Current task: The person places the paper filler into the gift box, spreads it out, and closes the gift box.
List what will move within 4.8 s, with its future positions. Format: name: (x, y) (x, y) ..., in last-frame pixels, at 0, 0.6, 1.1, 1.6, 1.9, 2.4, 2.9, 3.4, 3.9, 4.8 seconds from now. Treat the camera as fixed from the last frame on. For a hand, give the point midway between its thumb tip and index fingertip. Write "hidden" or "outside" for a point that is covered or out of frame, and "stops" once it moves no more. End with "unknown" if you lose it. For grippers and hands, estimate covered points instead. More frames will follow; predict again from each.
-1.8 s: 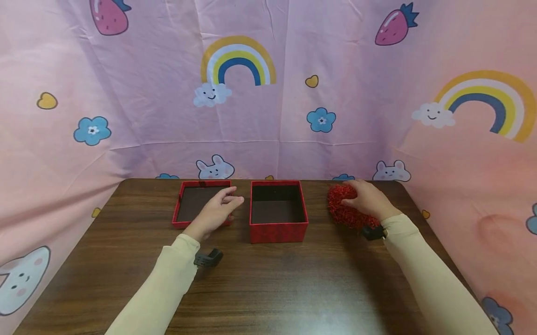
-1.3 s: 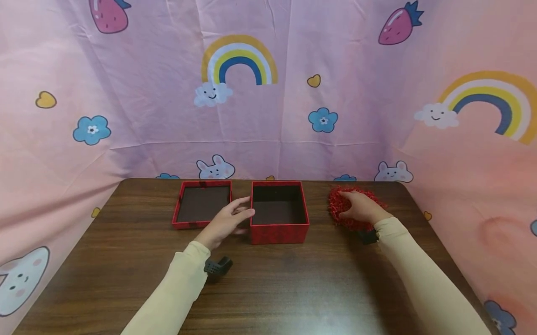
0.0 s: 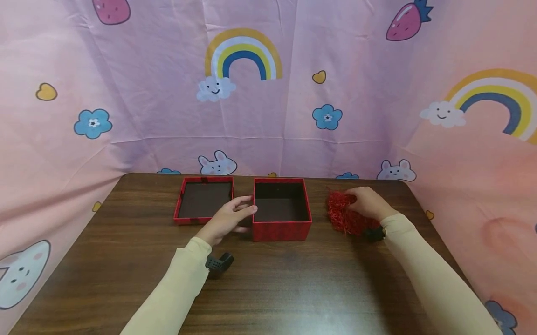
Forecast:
red shredded paper filler: (352, 211) (351, 203) (351, 194) (353, 195) (354, 202) (356, 196) (358, 187) (361, 188) (361, 183) (363, 177)
right hand: (335, 201) (341, 186) (345, 179) (352, 179) (347, 183) (350, 177) (355, 168) (358, 167) (360, 161) (365, 152)

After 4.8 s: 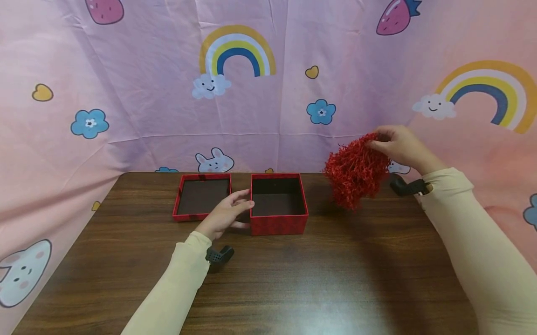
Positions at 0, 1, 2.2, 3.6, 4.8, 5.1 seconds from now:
red shredded paper filler: (357, 169) (345, 149) (287, 171) (270, 198) (270, 206) (267, 207)
right hand: (358, 145) (346, 119) (283, 141) (265, 207) (258, 206) (258, 212)

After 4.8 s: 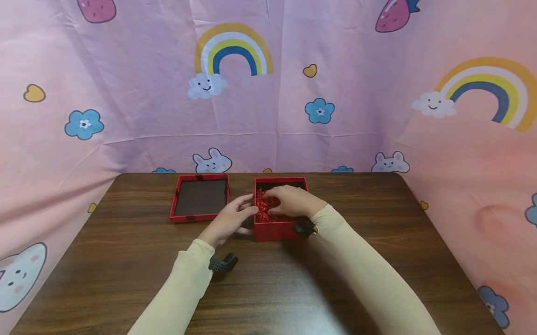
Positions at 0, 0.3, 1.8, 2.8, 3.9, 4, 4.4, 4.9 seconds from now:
red shredded paper filler: (268, 207) (265, 208) (274, 204) (269, 205) (282, 208) stops
right hand: (256, 207) (256, 213) (274, 206) (259, 214) (298, 195) stops

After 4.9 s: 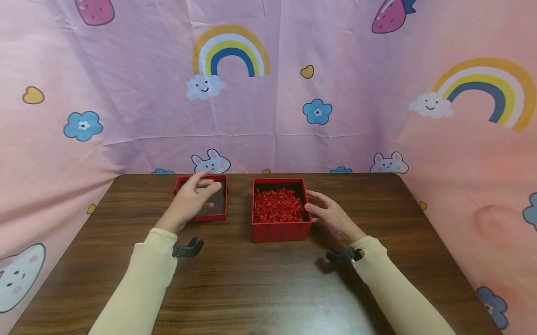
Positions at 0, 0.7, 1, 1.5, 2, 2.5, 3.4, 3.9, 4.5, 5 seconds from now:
red gift box lid with ribbon bow: (200, 198) (199, 199) (199, 199) (200, 200) (200, 188) (231, 170) (279, 171) (285, 163) (284, 173) (281, 182)
left hand: (207, 175) (163, 191) (165, 196) (168, 199) (168, 188) (196, 168) (241, 169) (248, 165) (248, 175) (246, 191)
right hand: (296, 198) (297, 198) (297, 198) (297, 198) (296, 198) (296, 200) (296, 169) (305, 167) (309, 179) (302, 189)

